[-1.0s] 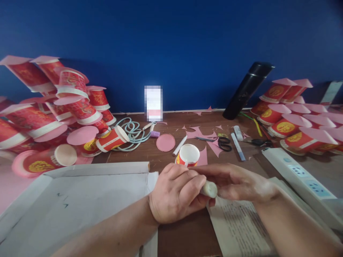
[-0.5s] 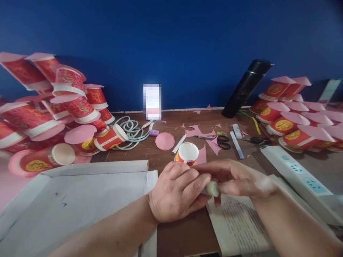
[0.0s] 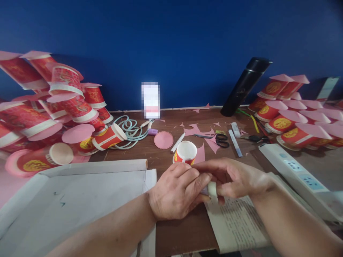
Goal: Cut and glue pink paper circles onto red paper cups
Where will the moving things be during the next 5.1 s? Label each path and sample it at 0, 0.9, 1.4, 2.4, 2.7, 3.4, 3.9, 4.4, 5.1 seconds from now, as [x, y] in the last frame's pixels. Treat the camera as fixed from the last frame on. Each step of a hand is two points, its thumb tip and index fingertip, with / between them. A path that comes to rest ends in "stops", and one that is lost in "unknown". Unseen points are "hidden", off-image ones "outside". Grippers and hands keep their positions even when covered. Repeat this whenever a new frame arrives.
purple glue stick: [208, 189] [206, 187] [178, 162] [176, 157] [175, 156] [176, 157] [176, 157] [176, 156] [192, 182]
left hand: [209, 200]/[210, 175] [208, 198]/[209, 175] [191, 162]/[175, 140] [187, 159]/[178, 143] [186, 159]/[178, 144] [187, 158]/[178, 144] [187, 158]/[178, 143] [188, 159]/[178, 143] [186, 171]/[183, 176]
right hand: [212, 191]/[189, 167] [221, 193]/[191, 164] [204, 150]/[204, 148] [204, 151]/[201, 146] [197, 151]/[196, 149] [196, 152]/[196, 152] [192, 151]/[197, 157] [194, 159]/[197, 157] [200, 183]/[198, 177]

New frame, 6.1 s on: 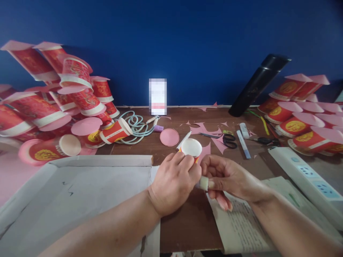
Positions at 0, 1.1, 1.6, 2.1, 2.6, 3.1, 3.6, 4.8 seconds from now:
purple glue stick: [201, 183] [181, 154] stops
left hand: [194, 169]/[192, 177] [194, 159]/[185, 141] [193, 158]/[185, 141] [192, 157]/[186, 141] [192, 157]/[186, 141] [192, 157]/[186, 140] [193, 157]/[187, 139] [194, 157]/[184, 141]
right hand: [206, 182]/[206, 175] [205, 141]/[204, 139] [205, 144]/[203, 141] [206, 142]/[206, 142] [203, 142]/[204, 142] [203, 143]/[201, 142] [206, 143]/[204, 139] [200, 150]/[192, 145]

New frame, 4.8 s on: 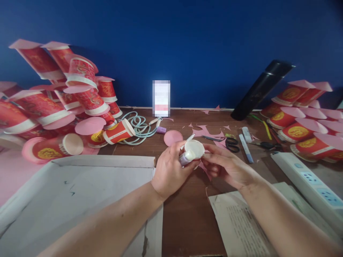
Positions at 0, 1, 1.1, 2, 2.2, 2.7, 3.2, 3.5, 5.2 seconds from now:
purple glue stick: [185, 158] [185, 157] [185, 157] [187, 160] [186, 160] [183, 156] [171, 144] [176, 148] [185, 148]
short red paper cup: [193, 153] [195, 155] [194, 153] [194, 154] [194, 154] [193, 153] [191, 155] [194, 157] [208, 152]
pink paper circle: [173, 138] [175, 137] [178, 135] [184, 130] stops
left hand: [197, 160]/[188, 144] [196, 162]/[185, 146] [196, 162]/[188, 142] [195, 162]/[187, 148] [196, 162]/[186, 148] [200, 163]/[183, 141] [184, 143]/[181, 136] [191, 147]/[188, 147] [183, 127]/[180, 127]
right hand: [204, 153]/[196, 148] [206, 157]/[200, 142] [205, 159]/[198, 143] [199, 159]/[194, 147] [199, 159]/[194, 147] [211, 159]/[200, 144] [205, 162]/[198, 145] [195, 167]/[199, 142] [209, 153]/[205, 141]

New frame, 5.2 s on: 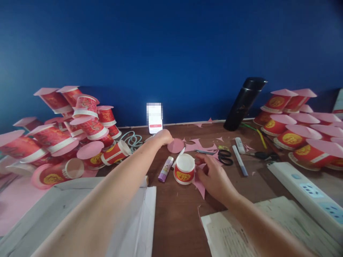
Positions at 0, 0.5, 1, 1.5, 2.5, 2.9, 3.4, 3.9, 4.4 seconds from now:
pink paper circle: [175, 146] [175, 140] [188, 168] [196, 167] [188, 156] [187, 161] stops
left hand: [176, 143]/[173, 143] [169, 134]/[168, 134] [176, 178]/[184, 181] [176, 174]/[181, 169] [182, 152]/[174, 163] [182, 157]/[174, 165] [183, 160]/[174, 167] [183, 161]/[176, 167] [183, 161]/[178, 162]
right hand: [200, 168]/[195, 156] [200, 167]/[196, 156] [213, 155]/[205, 163] [208, 160]/[211, 171] [205, 148]/[200, 155] [200, 151]/[203, 163] [196, 156]/[199, 164] [196, 157]/[197, 161] [195, 157]/[194, 158]

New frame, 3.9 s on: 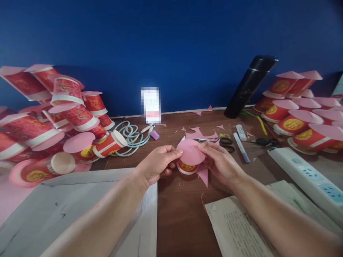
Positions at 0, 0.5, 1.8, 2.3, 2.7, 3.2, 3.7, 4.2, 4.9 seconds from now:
left hand: [186, 150]/[178, 156] [185, 151]/[180, 152] [185, 153]/[189, 145] [185, 153]/[188, 144] [190, 155]/[186, 137] [193, 157]/[187, 141] stops
right hand: [199, 145]/[200, 150] [198, 146]/[196, 147] [194, 154]/[188, 144] [195, 154]/[190, 141] [198, 154]/[204, 130] [196, 154]/[193, 136] [196, 154]/[191, 139] [195, 154]/[191, 141] [195, 154]/[189, 141]

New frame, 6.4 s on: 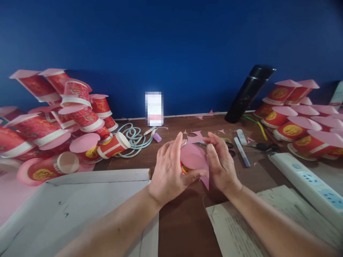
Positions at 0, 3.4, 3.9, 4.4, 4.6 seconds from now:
short red paper cup: [188, 166] hidden hidden [126, 119] [126, 119]
pink paper circle: [193, 156] hidden hidden [123, 110] [123, 110]
right hand: [209, 147]/[209, 134] [192, 156]/[188, 157] [191, 157]/[187, 160] [192, 157]/[187, 153] [192, 158]/[187, 154]

